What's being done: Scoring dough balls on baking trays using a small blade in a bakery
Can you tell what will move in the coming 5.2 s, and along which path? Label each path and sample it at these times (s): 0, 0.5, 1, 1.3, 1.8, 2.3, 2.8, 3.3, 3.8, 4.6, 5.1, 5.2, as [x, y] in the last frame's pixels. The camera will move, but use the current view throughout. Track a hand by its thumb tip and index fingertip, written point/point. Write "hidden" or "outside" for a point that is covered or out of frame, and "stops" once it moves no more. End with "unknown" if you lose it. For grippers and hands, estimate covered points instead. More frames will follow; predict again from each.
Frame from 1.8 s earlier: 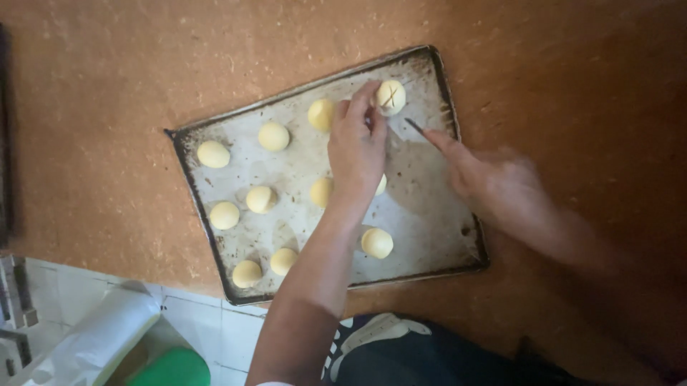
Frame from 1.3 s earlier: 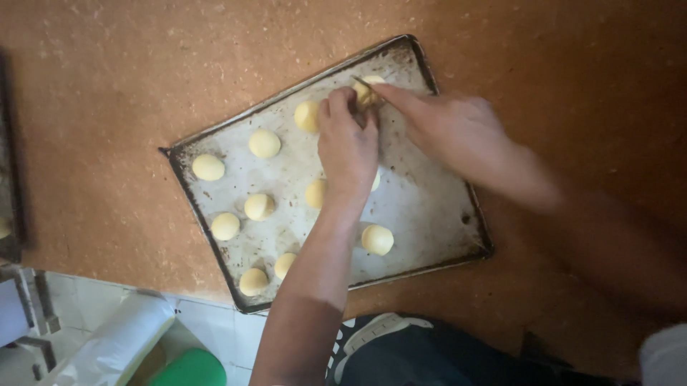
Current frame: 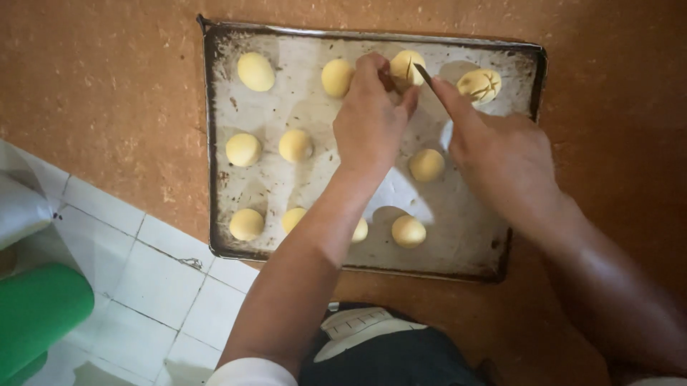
small blade: [425, 75] [446, 95] [409, 42] [459, 90] [339, 77] [351, 109] [327, 59] [324, 48] [336, 90] [264, 79] [272, 84] [267, 69]
yellow dough ball: [337, 77] [337, 77] [337, 77] [337, 77] [337, 77] [340, 73] [333, 66] [326, 60] [328, 66] stops
yellow dough ball: [255, 72] [255, 72] [255, 72] [255, 72] [255, 72] [255, 72] [255, 72] [255, 72] [255, 72] [256, 62] [259, 55] [257, 55]
left hand: [412, 90]/[386, 69] [398, 94]/[405, 56] [408, 82]/[396, 64] [407, 87]/[395, 70] [328, 99]/[307, 79] [316, 84]/[315, 66] [321, 86]/[307, 68] [324, 79]/[305, 67] [259, 95]/[243, 70] [237, 82]/[226, 45] [241, 75]/[232, 44] [243, 78]/[227, 42]
right hand: [464, 129]/[437, 83] [487, 146]/[463, 103] [444, 106]/[427, 50] [485, 152]/[476, 96] [380, 139]/[356, 83] [381, 156]/[355, 104] [368, 123]/[338, 72] [367, 98]/[339, 51] [358, 151]/[348, 86] [305, 123]/[275, 80] [305, 119]/[284, 77] [304, 109]/[280, 69]

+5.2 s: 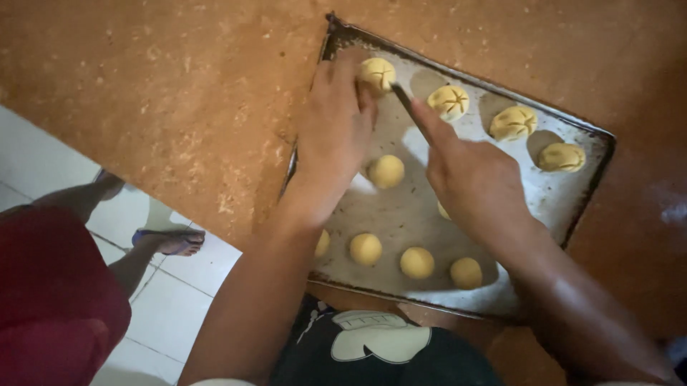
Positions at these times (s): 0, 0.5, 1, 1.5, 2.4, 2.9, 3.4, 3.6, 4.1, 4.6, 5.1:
small blade: [405, 101] [413, 107] [350, 170] [355, 200] [329, 150] [418, 189] [402, 179] [422, 195] [415, 199] [417, 187] [472, 207]
yellow dough ball: [334, 169] [334, 169] [334, 169] [331, 158] [323, 139] [321, 141] [323, 147] stops
yellow dough ball: [386, 170] [386, 170] [386, 170] [386, 170] [386, 170] [386, 170] [388, 164] [388, 160] [388, 157] [383, 151] [381, 155]
yellow dough ball: [443, 210] [443, 210] [443, 210] [443, 210] [443, 210] [443, 210] [443, 210] [443, 210] [443, 210] [443, 210] [453, 198]
left hand: [363, 99]/[362, 59] [379, 85]/[360, 72] [334, 193]/[313, 171] [321, 171]/[309, 153] [328, 167]/[304, 148] [355, 189]/[337, 164] [388, 189]/[377, 174] [386, 183]/[374, 159] [380, 177]/[378, 157] [382, 176]/[370, 158] [452, 227]/[437, 206]
right hand: [438, 152]/[418, 104] [450, 155]/[427, 107] [387, 224]/[363, 172] [387, 249]/[360, 192] [373, 200]/[340, 149] [443, 250]/[424, 190] [435, 240]/[413, 186] [462, 245]/[435, 197] [452, 246]/[427, 193] [457, 241]/[430, 183] [486, 262]/[482, 211]

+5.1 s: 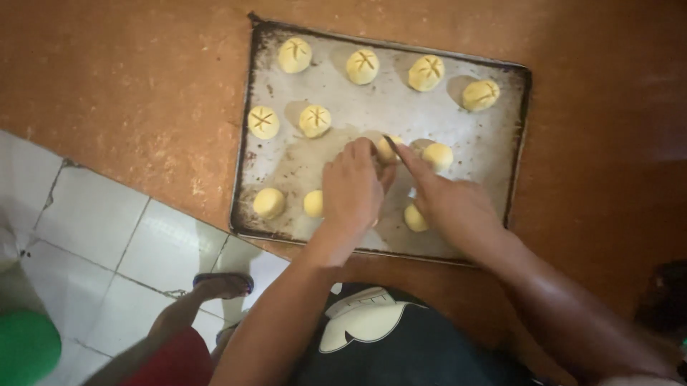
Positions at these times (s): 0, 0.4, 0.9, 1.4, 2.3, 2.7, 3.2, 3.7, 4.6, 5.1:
small blade: [393, 146] [409, 162] [409, 170] [397, 153] [469, 188] [445, 143] [451, 141] [491, 213] [473, 231] [471, 253]
yellow dough ball: [389, 149] [385, 146] [384, 141] [377, 138] stops
yellow dough ball: [437, 157] [437, 157] [437, 157] [437, 157] [438, 155] [429, 148] stops
yellow dough ball: [415, 218] [415, 218] [415, 218] [415, 218] [415, 218] [415, 218] [415, 218] [416, 219] [441, 213] [442, 211]
left hand: [390, 174]/[370, 156] [378, 159]/[366, 136] [374, 154]/[366, 137] [376, 153]/[362, 141] [430, 168]/[425, 151] [433, 164]/[422, 151] [436, 163]/[423, 146] [421, 232]/[441, 207] [450, 238]/[435, 217] [445, 226]/[444, 211]
right hand: [419, 194]/[402, 148] [441, 212]/[420, 164] [440, 212]/[419, 167] [431, 202]/[407, 158] [494, 226]/[480, 193] [471, 189]/[456, 152] [475, 182]/[465, 144] [513, 256]/[503, 217] [501, 271]/[485, 242] [496, 289]/[486, 257]

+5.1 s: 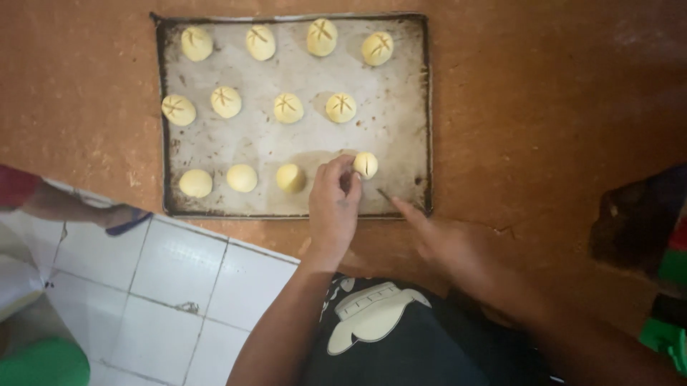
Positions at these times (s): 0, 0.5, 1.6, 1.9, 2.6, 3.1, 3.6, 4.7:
small blade: [386, 197] [355, 153] [389, 179] [315, 176] [295, 186] [298, 191] [269, 160] [218, 183]
yellow dough ball: [290, 177] [290, 177] [290, 177] [290, 177] [284, 172] [282, 166] stops
left hand: [357, 174]/[351, 159] [364, 177]/[348, 166] [357, 178]/[341, 163] [289, 194]/[262, 180] [278, 185]/[261, 171] [272, 185]/[262, 168] [279, 179]/[261, 170] [240, 194]/[215, 188]
right hand: [418, 230]/[398, 197] [394, 189]/[369, 160] [425, 217]/[399, 182] [349, 216]/[319, 181] [338, 216]/[298, 190] [341, 220]/[296, 192] [310, 190]/[279, 161] [257, 216]/[223, 182]

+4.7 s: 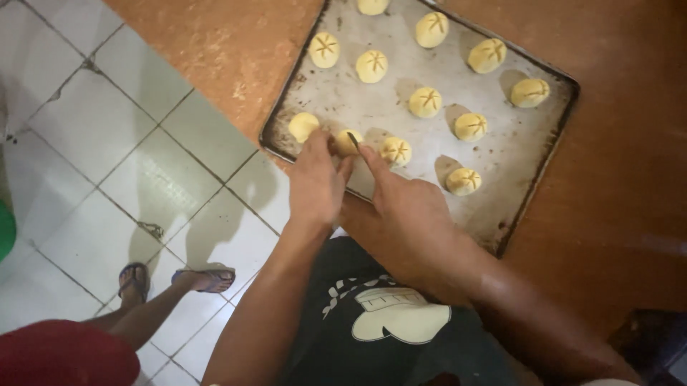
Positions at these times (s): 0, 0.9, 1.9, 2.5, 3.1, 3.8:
small blade: [355, 142] [365, 153] [333, 138] [316, 158] [324, 148] [295, 112]
yellow dough ball: [304, 128] [304, 128] [302, 126] [306, 121] [304, 120] [300, 114]
left hand: [351, 159]/[331, 142] [342, 145]/[336, 129] [308, 150]/[283, 126] [289, 131]/[283, 110] [288, 130]/[282, 111] [296, 132]/[279, 119]
right hand: [375, 190]/[359, 142] [395, 193]/[371, 154] [374, 194]/[352, 144] [323, 193]/[325, 145] [354, 189]/[327, 148] [337, 158]/[306, 118]

